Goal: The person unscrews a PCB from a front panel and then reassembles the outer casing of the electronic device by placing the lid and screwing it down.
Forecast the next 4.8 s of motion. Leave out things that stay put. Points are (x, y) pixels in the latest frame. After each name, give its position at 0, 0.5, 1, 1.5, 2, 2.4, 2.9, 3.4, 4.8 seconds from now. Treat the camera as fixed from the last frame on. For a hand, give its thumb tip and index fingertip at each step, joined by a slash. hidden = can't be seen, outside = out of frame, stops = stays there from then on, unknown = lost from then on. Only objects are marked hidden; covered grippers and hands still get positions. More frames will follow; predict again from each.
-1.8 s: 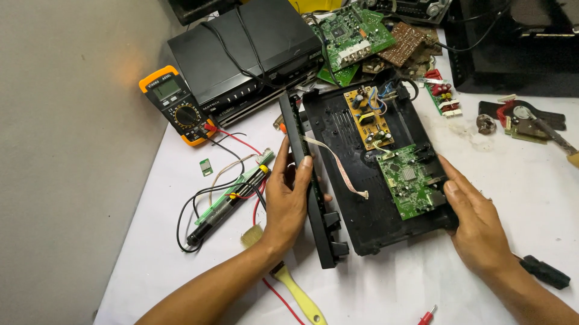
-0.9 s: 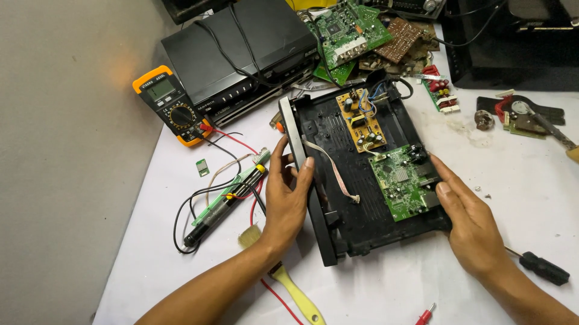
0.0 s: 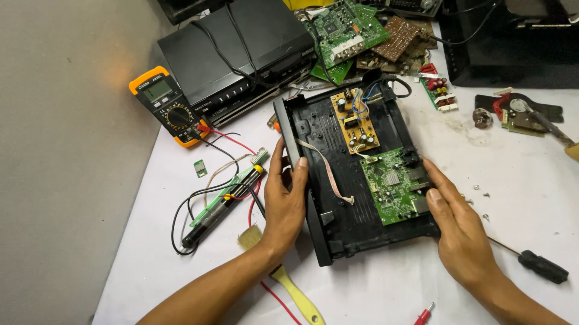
open black device chassis with circuit boards: (364, 172) (368, 175) (376, 174) (376, 180) (375, 179) (371, 179) (367, 179) (372, 180) (373, 178)
left hand: (302, 162)/(283, 137) (307, 165)/(289, 138) (306, 169)/(292, 141) (303, 168)/(290, 149) (304, 167)/(292, 147) (301, 164)/(294, 144) (300, 165)/(290, 145) (299, 163)/(296, 142) (320, 179)/(292, 142)
right hand: (433, 193)/(425, 159) (426, 195)/(422, 159) (432, 202)/(429, 155) (425, 228)/(428, 166) (431, 217)/(426, 161) (422, 214)/(419, 161) (415, 222)/(416, 165) (425, 220)/(422, 163) (422, 219)/(424, 166)

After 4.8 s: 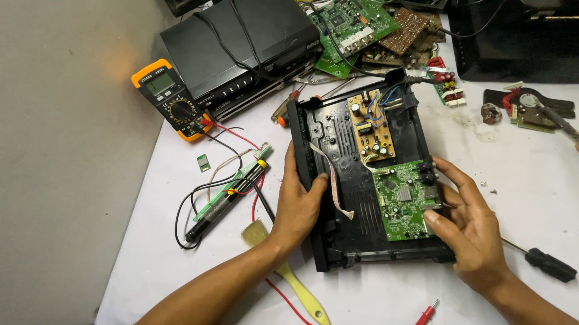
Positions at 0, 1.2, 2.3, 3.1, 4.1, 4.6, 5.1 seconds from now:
open black device chassis with circuit boards: (378, 173) (388, 185) stops
black front panel with ribbon cable: (308, 185) (317, 193) (314, 197) stops
left hand: (324, 173)/(296, 137) (334, 182)/(311, 144) (332, 182)/(304, 144) (331, 183)/(298, 145) (330, 178)/(308, 147) (327, 179)/(308, 148) (329, 188)/(307, 147)
right hand: (428, 214)/(431, 161) (432, 201)/(441, 144) (434, 205)/(446, 149) (434, 205)/(445, 148) (432, 208)/(441, 150) stops

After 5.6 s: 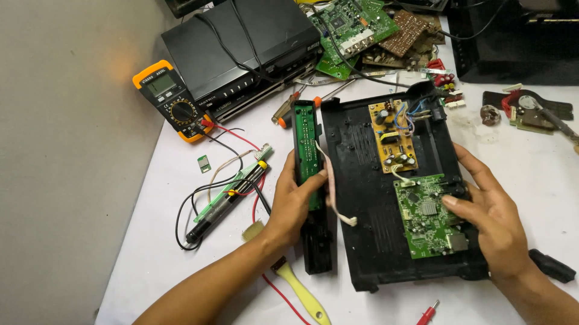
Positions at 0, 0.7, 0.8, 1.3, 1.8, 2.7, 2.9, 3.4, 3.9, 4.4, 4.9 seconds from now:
open black device chassis with circuit boards: (400, 188) (493, 162) (492, 163) (444, 170) (399, 185) (395, 182) (394, 182) (384, 188) stops
black front panel with ribbon cable: (312, 187) (306, 192) (306, 192) (308, 192) (312, 188) (313, 195) (312, 195) (315, 203) stops
left hand: (325, 172)/(320, 154) (318, 165)/(317, 149) (316, 165)/(318, 147) (276, 152)/(324, 164) (285, 152)/(318, 147) (293, 167)/(294, 139) (286, 166)/(296, 141) (302, 169)/(295, 138) (296, 171)/(297, 151) (303, 171)/(299, 147) (303, 172)/(301, 149)
right hand: (449, 196)/(448, 144) (519, 150)/(457, 145) (512, 141)/(452, 135) (464, 180)/(429, 153) (446, 196)/(448, 145) (442, 193)/(447, 144) (442, 194)/(446, 144) (438, 201)/(439, 149) stops

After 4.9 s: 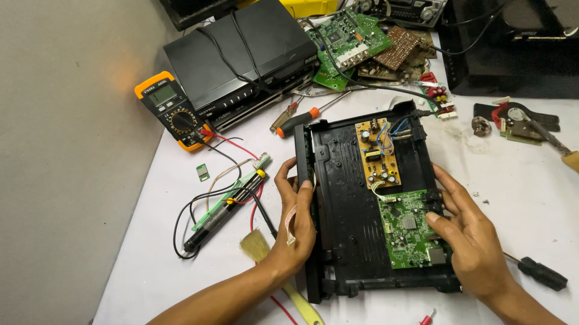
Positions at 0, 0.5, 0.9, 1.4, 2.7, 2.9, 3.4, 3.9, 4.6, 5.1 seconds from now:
open black device chassis with circuit boards: (379, 201) (380, 201) (379, 201) (381, 200) (381, 201) (380, 199) (379, 195) (376, 196) (388, 197) (392, 197)
left hand: (301, 182)/(299, 160) (302, 183)/(298, 161) (301, 181)/(297, 160) (299, 181)/(297, 159) (305, 183)/(301, 159) (306, 182)/(300, 159) (307, 180)/(300, 160) (306, 181)/(302, 161) (310, 176)/(304, 156) (311, 176)/(306, 156)
right hand: (434, 214)/(433, 164) (433, 213)/(430, 164) (432, 213)/(432, 165) (435, 213)/(434, 164) (433, 211)/(431, 165) (433, 210)/(430, 165) (429, 208)/(425, 164) (427, 208)/(423, 165) (439, 206)/(436, 163) (443, 204)/(437, 161)

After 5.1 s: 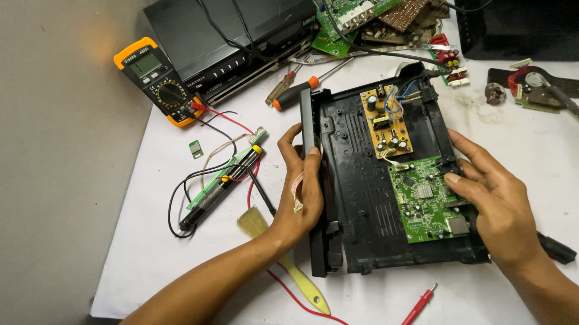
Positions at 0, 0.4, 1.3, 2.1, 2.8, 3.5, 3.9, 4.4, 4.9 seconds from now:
open black device chassis with circuit boards: (397, 170) (389, 171) (389, 170) (385, 167) (381, 169) (379, 171) (382, 172) stops
left hand: (310, 149)/(305, 127) (308, 150)/(304, 131) (308, 149)/(303, 128) (308, 148)/(301, 125) (304, 149)/(296, 128) (306, 149)/(297, 126) (306, 148)/(303, 120) (318, 149)/(305, 120) (333, 159)/(305, 121)
right hand: (453, 177)/(448, 130) (445, 179)/(442, 133) (446, 177)/(439, 133) (439, 175)/(437, 131) (435, 180)/(434, 135) (431, 185)/(432, 135) (421, 191)/(439, 129) (425, 197)/(446, 129) (421, 198)/(447, 131)

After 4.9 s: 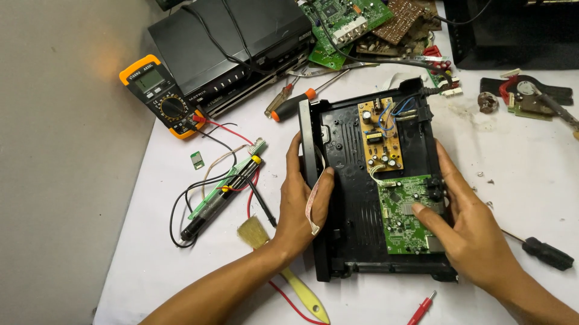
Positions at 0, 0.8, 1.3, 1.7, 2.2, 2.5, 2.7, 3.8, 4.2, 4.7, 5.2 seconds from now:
open black device chassis with circuit boards: (380, 182) (376, 181) (377, 180) (367, 173) (363, 174) (365, 173) (364, 174) (425, 236) (368, 211) (377, 173) (389, 175)
black front panel with ribbon cable: (315, 190) (311, 185) (311, 185) (304, 182) (306, 182) (308, 180) (307, 183) (360, 284) (346, 256) (375, 224) (388, 226)
left hand: (328, 170)/(301, 133) (326, 166)/(305, 126) (334, 167)/(326, 138) (322, 164)/(316, 138) (335, 175)/(310, 135) (328, 182)/(286, 121) (328, 175)/(302, 123) (293, 159)/(299, 145) (306, 156)/(308, 146) (342, 195)/(344, 184) (350, 197)/(353, 191)
right hand: (415, 207)/(438, 141) (414, 204)/(431, 141) (416, 196)/(430, 140) (431, 189)/(431, 141) (407, 195)/(416, 153) (412, 194)/(415, 152) (411, 194)/(412, 153) (472, 210)/(437, 184) (415, 172)/(385, 149) (406, 129)/(386, 118) (421, 192)/(409, 181)

